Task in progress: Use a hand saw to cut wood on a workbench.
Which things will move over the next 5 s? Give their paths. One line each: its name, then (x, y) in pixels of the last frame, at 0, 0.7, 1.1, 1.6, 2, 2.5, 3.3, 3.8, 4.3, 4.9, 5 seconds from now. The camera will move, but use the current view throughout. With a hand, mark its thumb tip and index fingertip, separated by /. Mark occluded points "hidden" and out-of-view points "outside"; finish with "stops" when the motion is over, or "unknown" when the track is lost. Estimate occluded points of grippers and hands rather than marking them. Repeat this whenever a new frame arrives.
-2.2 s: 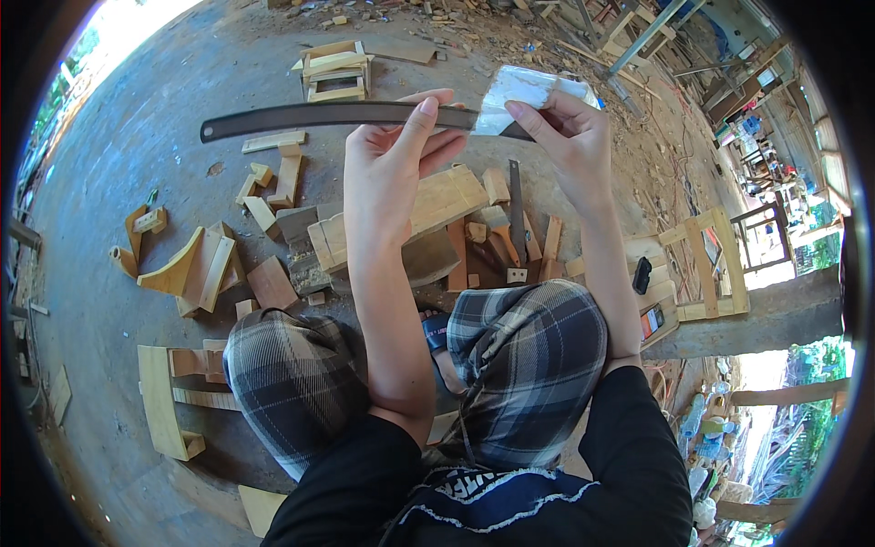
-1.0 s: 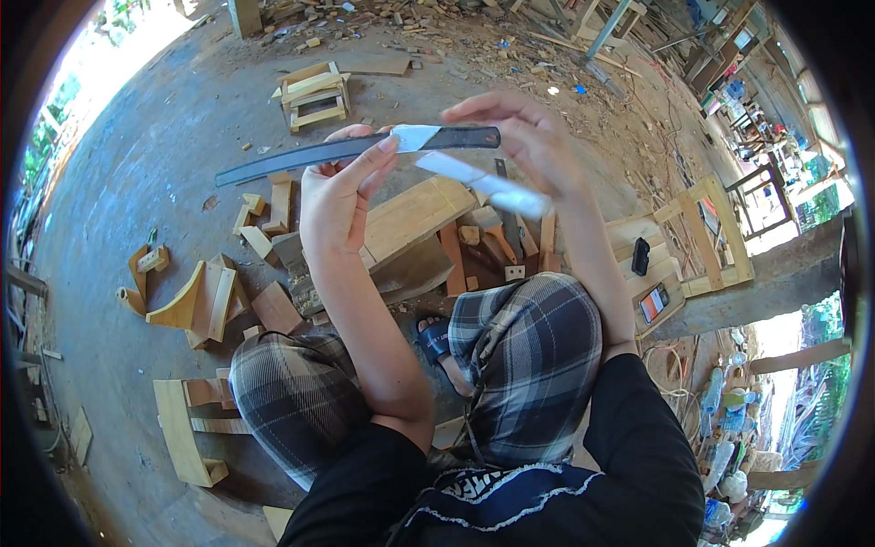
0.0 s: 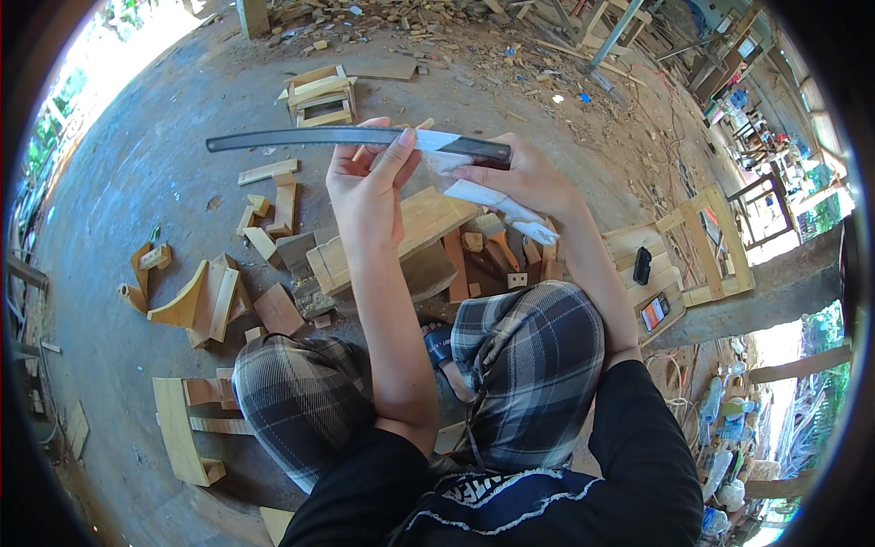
hacksaw blade: (361, 135) (330, 134) (355, 141) (341, 139) (316, 158) (304, 144) (335, 142) (344, 142) (362, 144) (329, 170) (326, 176)
white wrapping strip: (479, 194) (468, 128) (468, 131) (453, 156) (429, 141) (457, 152) (446, 150) (464, 137) (450, 122) stops
left hand: (406, 137)/(384, 123) (395, 141)/(373, 124) (412, 149)/(395, 129) (378, 138)/(365, 126) (351, 136)/(334, 135) (363, 137)/(346, 129) (389, 138)/(373, 131) (395, 140)/(382, 129) (377, 137)/(362, 132) (381, 135)/(355, 136) (392, 135)/(366, 133)
right hand: (456, 180)/(449, 174) (487, 133)/(497, 136) (493, 113)/(491, 118) (466, 163)/(460, 177) (461, 169)/(462, 197) (490, 161)/(477, 192) (467, 136)/(446, 180) (477, 130)/(471, 118) (490, 121)/(463, 131) (470, 143)/(454, 147) (472, 140)/(456, 147)

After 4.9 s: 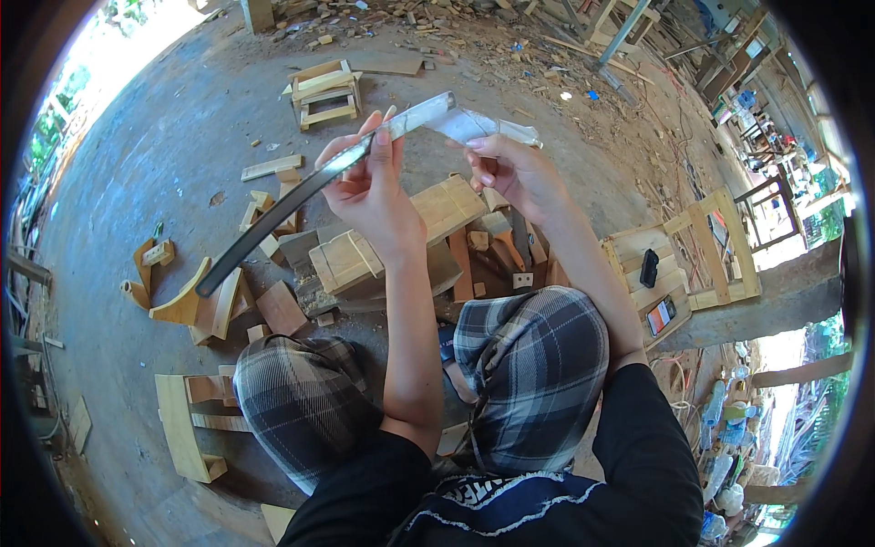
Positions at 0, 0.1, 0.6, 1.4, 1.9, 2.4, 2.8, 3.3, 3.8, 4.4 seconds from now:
hacksaw blade: (328, 171) (325, 178) (357, 142) (358, 140) (374, 129) (345, 142) (329, 138) (383, 101) (368, 109) (362, 128)
white wrapping strip: (454, 122) (452, 124) (466, 149) (464, 159) (472, 147) (449, 143) (435, 145) (467, 176) (473, 165) (465, 151)
left hand: (382, 135)/(355, 136) (394, 134)/(366, 133) (426, 142)/(396, 108) (410, 142)/(386, 120) (419, 133)/(408, 118) (430, 136)/(430, 139) (418, 135)/(409, 121) (447, 155)/(458, 159) (448, 161)/(453, 168) (453, 157)/(455, 150)
right hand: (475, 143)/(459, 147) (477, 140)/(461, 147) (513, 111)/(481, 122) (474, 161)/(470, 160) (487, 140)/(477, 153) (484, 151)/(479, 136) (467, 197)/(477, 149) (483, 170)/(493, 153) (484, 147)/(488, 140) (482, 152)/(463, 155)

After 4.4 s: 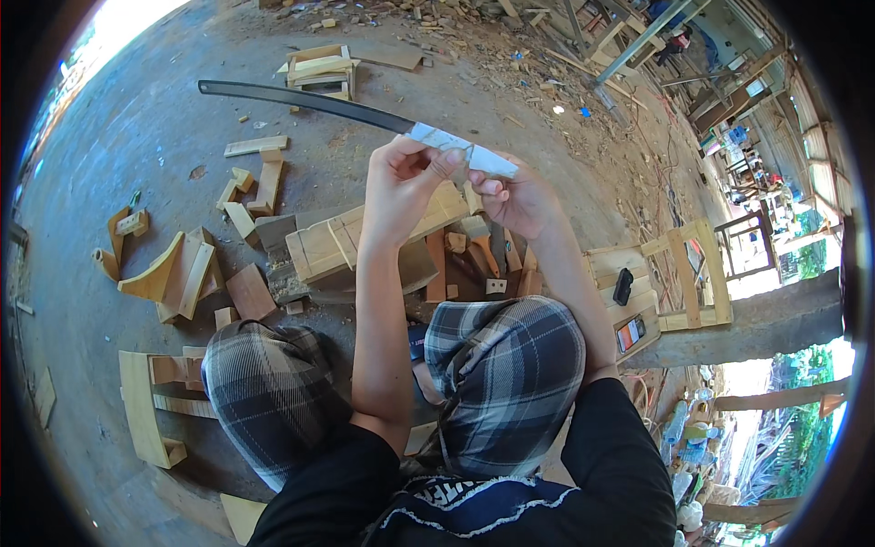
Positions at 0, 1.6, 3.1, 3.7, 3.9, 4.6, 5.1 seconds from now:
hacksaw blade: (366, 115) (361, 118) (364, 109) (366, 124) (360, 118) (360, 124) (352, 126)
white wrapping strip: (468, 152) (468, 146) (449, 143) (445, 148) stops
left hand: (456, 156)/(458, 149) (460, 151)/(461, 154) (467, 157)/(459, 144) (440, 141)/(443, 153) (446, 142)/(448, 148) (468, 165)/(459, 164) (462, 149)/(457, 151)
right hand: (484, 155)/(464, 155) (511, 156)/(513, 151) (484, 164)/(479, 154) (465, 166)/(472, 154) (461, 169)/(466, 153) (476, 149)/(488, 143) (477, 151)/(472, 134)

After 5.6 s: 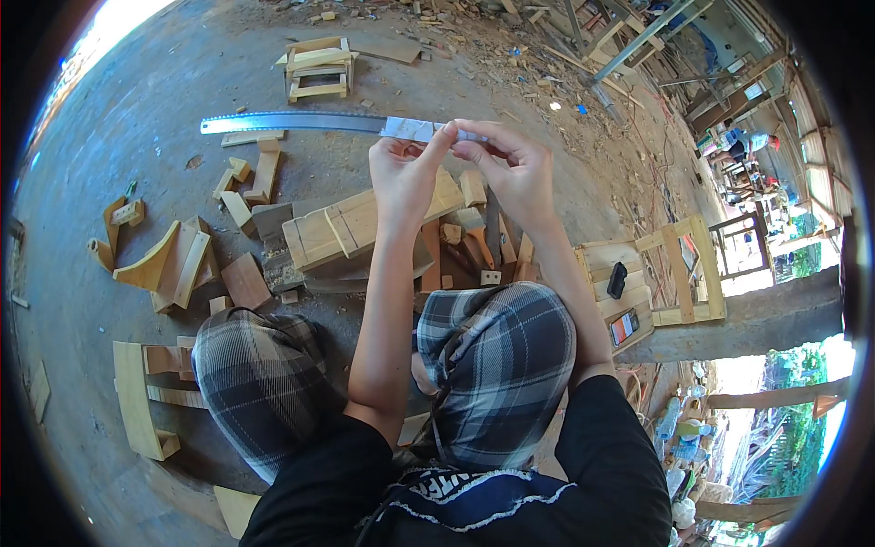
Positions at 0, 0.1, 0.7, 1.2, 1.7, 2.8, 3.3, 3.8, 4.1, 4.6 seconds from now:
hacksaw blade: (347, 122) (346, 119) (373, 119) (373, 113) (459, 86) (506, 97) (457, 189) (443, 210) (448, 217) (433, 193)
white wrapping strip: (427, 131) (428, 131) (438, 142) (434, 140) (473, 143) (492, 140) (476, 241) (467, 249) (469, 257) (451, 228)
left hand: (451, 131)/(446, 130) (454, 134)/(449, 133) (461, 150)/(458, 148) (457, 149)/(451, 149) (471, 173)/(469, 168) (475, 187)/(463, 192) (359, 171)/(344, 173) (405, 194)/(378, 186) stops
right hand: (463, 147)/(462, 128) (466, 146)/(464, 129) (474, 142)/(465, 161) (474, 139)/(466, 159) (470, 138)/(445, 148) (493, 133)/(479, 149) (474, 242)/(475, 243) (467, 255)/(471, 259) (468, 262)/(473, 268) (452, 234)/(457, 238)

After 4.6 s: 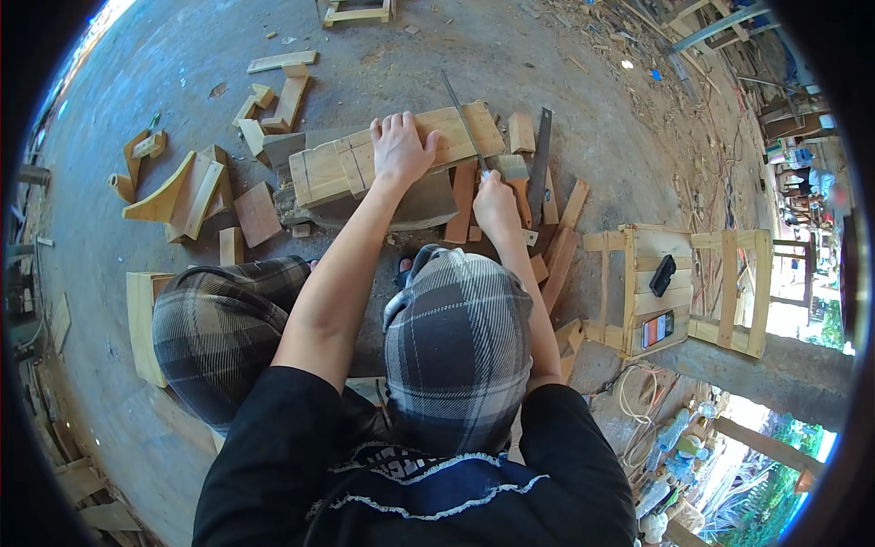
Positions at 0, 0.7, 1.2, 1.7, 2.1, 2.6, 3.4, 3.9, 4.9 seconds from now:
hacksaw blade: (469, 133) (477, 137) (489, 185) (473, 132) (494, 181) (487, 178) (479, 176) (483, 173) (488, 187)
white wrapping strip: (485, 175) (495, 186) (506, 240) (490, 178) (512, 240) (509, 233) (496, 232) (496, 231) (491, 210)
right hand: (486, 183)/(492, 188) (487, 194)/(493, 199) (500, 242)/(507, 244) (486, 190)/(490, 189) (503, 244)/(508, 250) (506, 240)/(513, 245) (490, 243)/(497, 249) (488, 240)/(496, 241) (479, 213)/(484, 215)

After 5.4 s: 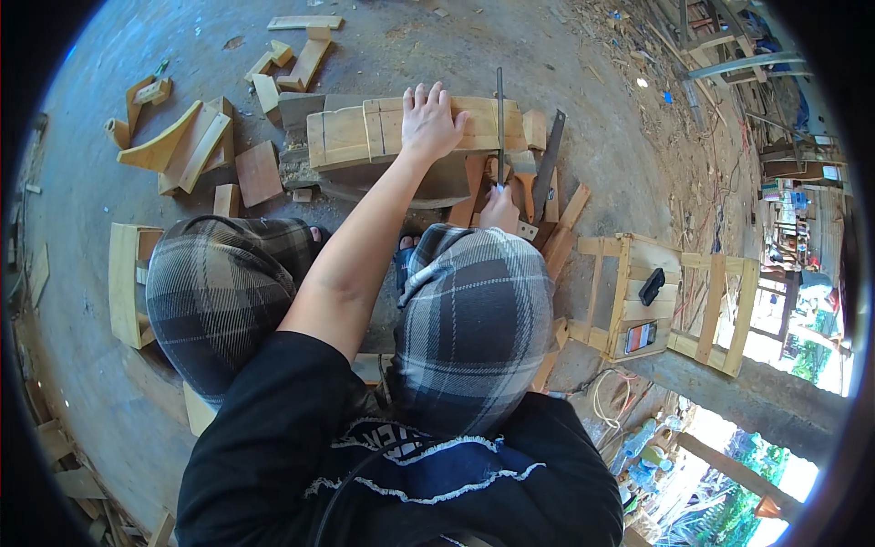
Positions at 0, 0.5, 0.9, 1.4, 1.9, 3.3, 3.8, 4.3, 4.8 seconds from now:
hacksaw blade: (500, 134) (495, 132) (499, 161) (498, 171) (498, 180) (475, 163) (487, 164) (478, 149) (489, 152)
white wrapping strip: (499, 189) (495, 185) (494, 217) hidden hidden (469, 217) (482, 214) (474, 199) (490, 201)

